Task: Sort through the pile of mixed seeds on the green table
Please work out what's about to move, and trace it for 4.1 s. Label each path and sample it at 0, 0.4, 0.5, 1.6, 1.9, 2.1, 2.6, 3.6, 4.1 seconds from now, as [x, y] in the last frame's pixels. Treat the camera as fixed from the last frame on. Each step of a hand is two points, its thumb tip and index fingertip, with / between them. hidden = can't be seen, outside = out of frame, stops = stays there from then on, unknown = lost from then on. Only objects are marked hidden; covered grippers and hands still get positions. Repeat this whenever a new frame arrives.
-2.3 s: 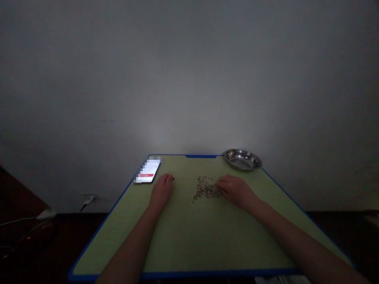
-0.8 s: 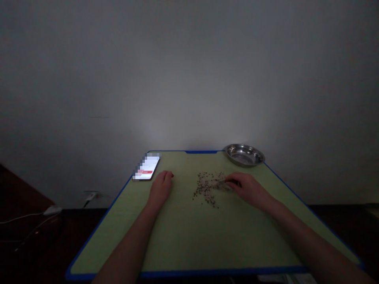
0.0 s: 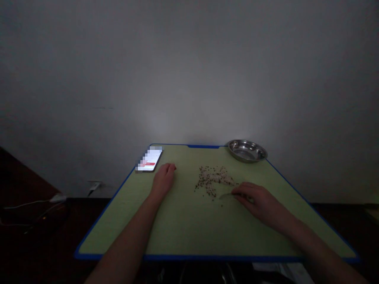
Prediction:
clear plastic protractor: [232, 197] [221, 195] [217, 190] [228, 214] [238, 208] [242, 207] [242, 213] [238, 223] [229, 244]
right hand: [236, 197]/[230, 197] [223, 191]/[220, 193] [221, 186]/[218, 187] [235, 217]/[226, 217] [243, 210]/[234, 209] [245, 206]/[237, 203] [245, 210]/[238, 208] [238, 216]/[231, 215] [231, 238]/[223, 235]

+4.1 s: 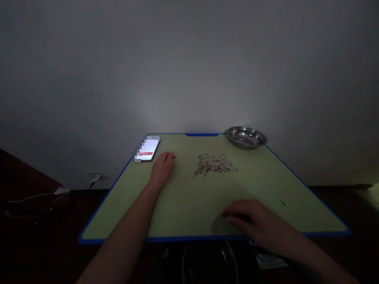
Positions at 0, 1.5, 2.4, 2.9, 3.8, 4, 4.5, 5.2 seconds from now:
clear plastic protractor: [227, 224] [215, 179] [214, 166] [213, 166] [206, 170] [205, 170] [206, 171] [199, 174]
right hand: [229, 219]/[221, 216] [219, 177]/[219, 180] [214, 166]/[216, 169] [215, 167]/[217, 171] [209, 171]/[206, 170] [207, 172]/[205, 171] [208, 171]/[205, 170] [200, 170]/[199, 170]

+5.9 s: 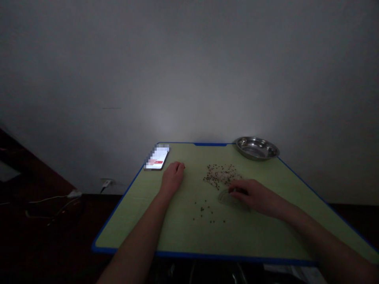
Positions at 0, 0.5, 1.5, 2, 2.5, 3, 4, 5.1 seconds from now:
clear plastic protractor: [230, 196] [228, 208] [215, 204] [211, 204] [217, 195] [220, 195] [203, 188] [216, 220]
small group of dark seeds: [207, 212] [207, 212] [206, 212] [206, 213] [206, 215] [206, 215] [206, 215] [219, 230]
right hand: [234, 195]/[229, 198] [229, 204]/[228, 208] [218, 199]/[217, 203] [213, 200]/[212, 202] [218, 192]/[218, 194] [222, 191]/[221, 193] [203, 184]/[204, 184] [212, 215]/[210, 214]

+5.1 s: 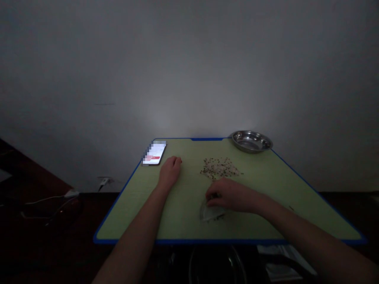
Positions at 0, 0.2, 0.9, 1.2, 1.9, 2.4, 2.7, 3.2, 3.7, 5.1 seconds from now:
clear plastic protractor: [212, 209] [215, 212] [219, 226] [220, 225] [224, 222] [239, 210] [241, 204] [243, 203] [234, 197] [198, 172]
small group of dark seeds: [215, 219] [217, 223] [220, 238] hidden hidden hidden hidden hidden hidden hidden
right hand: [208, 205]/[206, 204] [211, 208]/[210, 207] [216, 221]/[215, 221] [216, 221]/[215, 222] [224, 220]/[224, 222] [240, 206]/[242, 212] [244, 201]/[244, 208] [244, 200]/[239, 201] [239, 193]/[234, 191] [199, 166]/[203, 169]

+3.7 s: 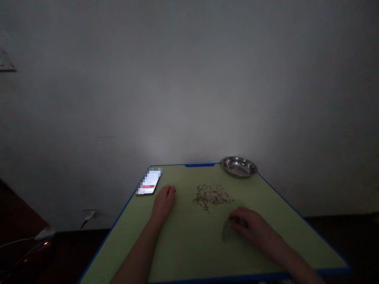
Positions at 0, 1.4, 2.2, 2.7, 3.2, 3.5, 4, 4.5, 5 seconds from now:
clear plastic protractor: [229, 227] [193, 201] [195, 188] [204, 188] [213, 173] [212, 172] [224, 191] [208, 175] [204, 194]
right hand: [233, 223]/[228, 221] [194, 195]/[198, 198] [193, 182]/[192, 182] [201, 180]/[201, 182] [212, 170]/[209, 170] [214, 171]/[213, 171] [223, 186]/[223, 189] [211, 176]/[211, 177] [210, 191]/[206, 192]

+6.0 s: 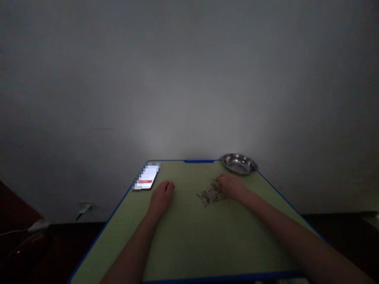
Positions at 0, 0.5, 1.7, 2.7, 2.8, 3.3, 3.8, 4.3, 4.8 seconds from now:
clear plastic protractor: [218, 186] [210, 177] [202, 196] [209, 196] [209, 196] [238, 182] [231, 195] [222, 192] [225, 174]
right hand: [223, 184]/[219, 184] [215, 177]/[212, 178] [207, 196]/[202, 193] [213, 192]/[210, 187] [212, 192]/[210, 186] [243, 183]/[240, 183] [238, 193]/[231, 193] [226, 191]/[221, 192] [228, 174]/[227, 174]

